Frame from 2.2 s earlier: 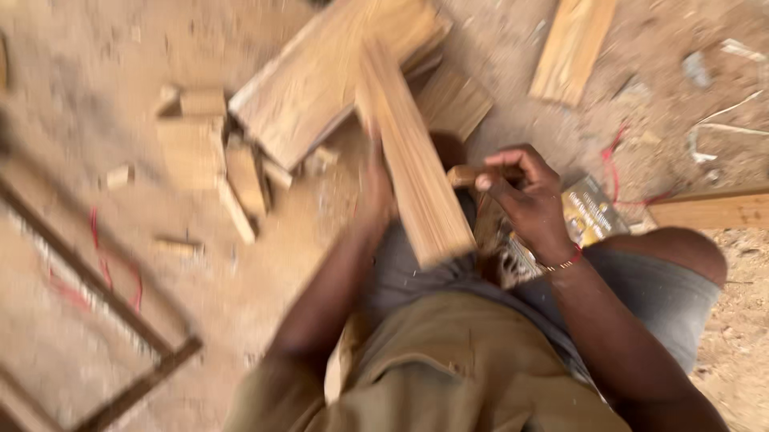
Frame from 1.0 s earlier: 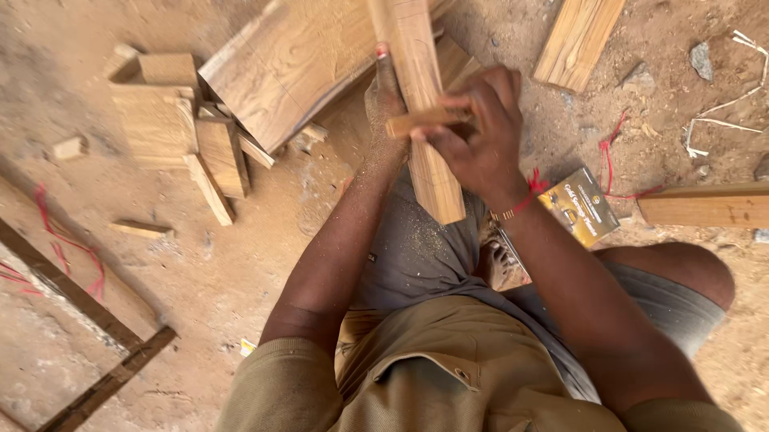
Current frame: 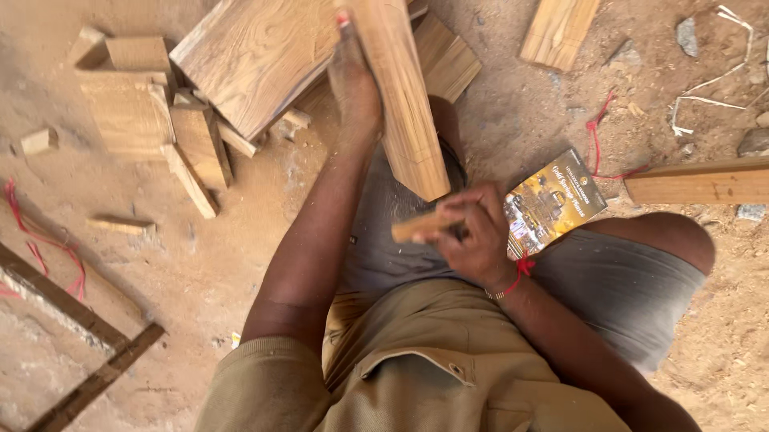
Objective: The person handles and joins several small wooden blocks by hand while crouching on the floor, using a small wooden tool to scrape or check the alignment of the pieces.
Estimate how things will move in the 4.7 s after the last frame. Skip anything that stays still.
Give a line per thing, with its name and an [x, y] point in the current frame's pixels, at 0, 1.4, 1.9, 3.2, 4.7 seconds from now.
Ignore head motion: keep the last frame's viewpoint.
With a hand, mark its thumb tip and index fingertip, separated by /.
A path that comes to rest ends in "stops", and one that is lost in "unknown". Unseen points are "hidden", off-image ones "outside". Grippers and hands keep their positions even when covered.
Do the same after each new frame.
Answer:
small wooden scraper tool: [429, 223] [642, 76] [633, 90] [527, 193] [432, 214]
short reddish wooden plank: [402, 90] [600, 4] stops
short pale wooden plank: [430, 42] [399, 80] [426, 63] [491, 212] [405, 96]
left hand: [341, 34]/[367, 36] [413, 129]/[401, 95] [434, 131]/[396, 112] [479, 90]/[513, 110] [361, 70]/[401, 80]
right hand: [427, 234]/[453, 212] [612, 98]/[618, 94] [595, 109]/[598, 103] [521, 186]/[566, 164] [421, 228]/[453, 201]

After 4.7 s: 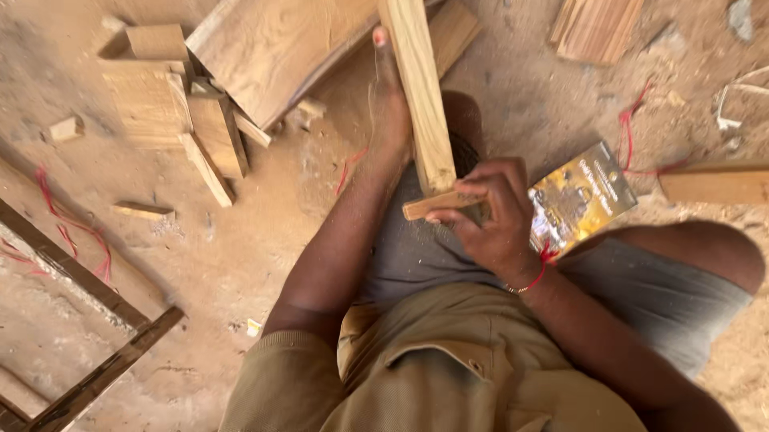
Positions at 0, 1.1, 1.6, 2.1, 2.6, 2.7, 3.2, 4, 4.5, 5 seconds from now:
small wooden scraper tool: [441, 204] [558, 173] [550, 177] [533, 157] [466, 160] [459, 136] [449, 61] [438, 169] [442, 181] [449, 107]
short pale wooden plank: [421, 90] [417, 105] [486, 218] [459, 218] [482, 218] [480, 228] [479, 208] [410, 89] [426, 66] [452, 97]
left hand: [378, 61]/[418, 74] [392, 60]/[415, 68] [516, 154]/[499, 141] [402, 96]/[444, 107] [444, 120]/[442, 97] [433, 109]/[435, 93] [431, 63]/[452, 60] outside/[385, 3] [391, 13]/[420, 22] [431, 39]/[430, 23]
right hand: [428, 217]/[462, 192] [589, 164]/[556, 170] [523, 217]/[460, 210] [540, 183]/[543, 152] [459, 171]/[499, 141] [458, 154]/[499, 121] [452, 48]/[489, 26] [426, 183]/[456, 156] [429, 187]/[460, 163] [433, 115]/[467, 96]

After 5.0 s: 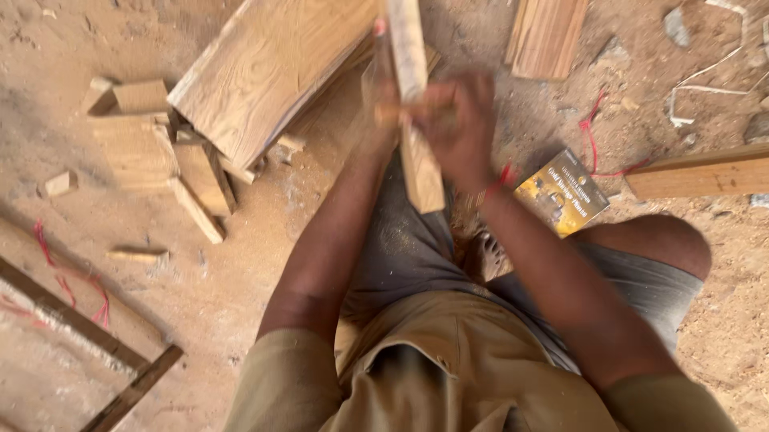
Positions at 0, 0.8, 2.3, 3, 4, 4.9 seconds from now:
small wooden scraper tool: [411, 112] [481, 151] [562, 136] [648, 54] [489, 132] [409, 183]
short pale wooden plank: [415, 102] [440, 86] outside stops
short knotted wooden plank: [430, 60] hidden [451, 47] outside [421, 190] [411, 203]
left hand: [391, 49]/[392, 32] [408, 8]/[416, 43] [415, 87]/[410, 88] [520, 154]/[509, 120] [346, 77]/[385, 89] [361, 88]/[418, 104]
right hand: [397, 121]/[426, 100] [495, 127]/[491, 120] [535, 127]/[539, 118] [581, 51]/[608, 3] [491, 147]/[487, 118] [410, 171]/[438, 146]

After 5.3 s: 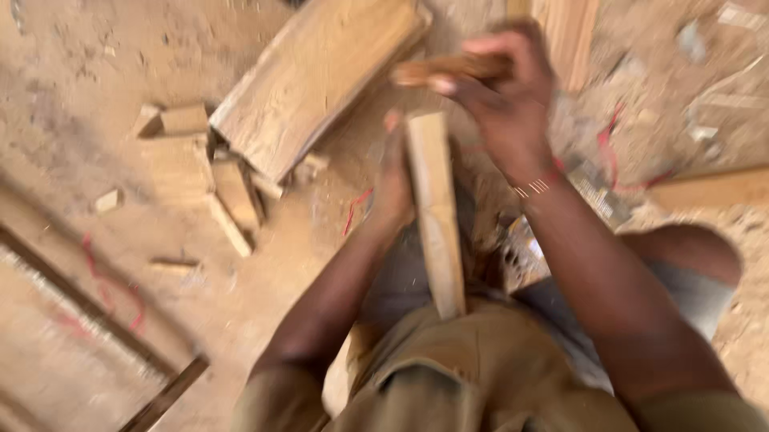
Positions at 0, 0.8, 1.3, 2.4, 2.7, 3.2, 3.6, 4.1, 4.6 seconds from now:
small wooden scraper tool: [447, 71] [415, 196] [415, 198] [490, 185] [510, 181] [453, 138] [395, 167] [409, 189] [474, 117]
short knotted wooden plank: [437, 216] [395, 110] [407, 111] [486, 169] [453, 186] [421, 223] [425, 225] [434, 222] [407, 205]
left hand: [392, 136]/[432, 139] [345, 54]/[389, 60] [361, 57]/[394, 58] [528, 156]/[495, 137] [391, 108]/[369, 91] [362, 115]/[405, 126] [384, 128]/[392, 119] [402, 131]/[414, 133] [343, 119]/[370, 108]
right hand: [438, 84]/[471, 64] [407, 202]/[431, 177] [420, 190]/[435, 175] [523, 170]/[503, 166] [470, 214]/[461, 199] [475, 154]/[474, 134] [412, 173]/[423, 149] [395, 182]/[431, 156] [465, 116]/[497, 99]

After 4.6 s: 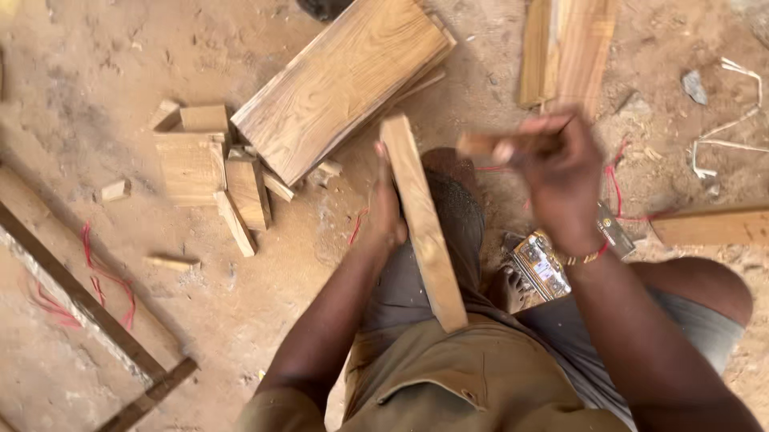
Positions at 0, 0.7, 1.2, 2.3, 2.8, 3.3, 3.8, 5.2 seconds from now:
small wooden scraper tool: [505, 145] [433, 239] [442, 265] [475, 267] [619, 210] [654, 148] [572, 179] [502, 158]
short knotted wooden plank: [423, 223] [412, 154] [418, 157] [414, 154] [568, 139] [631, 77] stops
wide wooden board: [340, 82] [340, 82] [340, 82] [340, 82] [340, 82] [403, 73] [382, 98] [572, 162]
left hand: [369, 136]/[393, 124] [369, 84]/[407, 82] [386, 92]/[417, 82] [380, 79]/[392, 79] [550, 94]/[542, 93] [398, 127]/[340, 50] [368, 112]/[310, 54] [506, 147]/[487, 141]
right hand: [496, 144]/[530, 130] [423, 226]/[452, 205] [432, 249]/[465, 231] [480, 262]/[502, 243] [588, 214]/[601, 198] [615, 164]/[637, 159] [536, 190]/[544, 185] [488, 179]/[512, 174]

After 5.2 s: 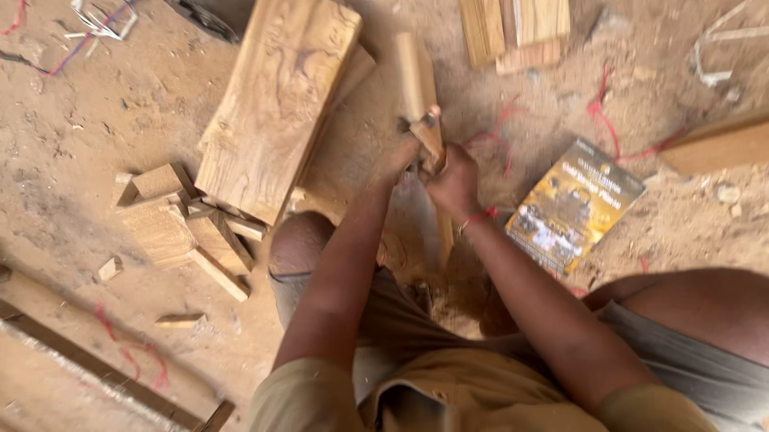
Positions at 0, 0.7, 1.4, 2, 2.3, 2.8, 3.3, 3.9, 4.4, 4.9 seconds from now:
small wooden scraper tool: [427, 136] [452, 50] [434, 30] [409, 21] [404, 90] [393, 36] [405, 47] [387, 27] [390, 33] outside
wide wooden board: [427, 156] [419, 112] [434, 122] [423, 111] [412, 113] [419, 137] [424, 131] [411, 112] [414, 115] [412, 121]
left hand: [428, 123]/[412, 120] [433, 116]/[415, 99] [472, 122]/[418, 91] [476, 127]/[408, 81] [455, 128]/[404, 91] [435, 144]/[405, 110] [448, 136]/[416, 114] [453, 132]/[396, 107] [449, 133]/[394, 102] [449, 132]/[395, 92]
right hand: [419, 162]/[442, 150] [467, 62]/[462, 42] [422, 45]/[436, 34] [401, 30]/[417, 11] [399, 77]/[413, 68] [387, 43]/[403, 26] [397, 46]/[414, 32] [386, 44]/[407, 22] [381, 33]/[398, 23] outside

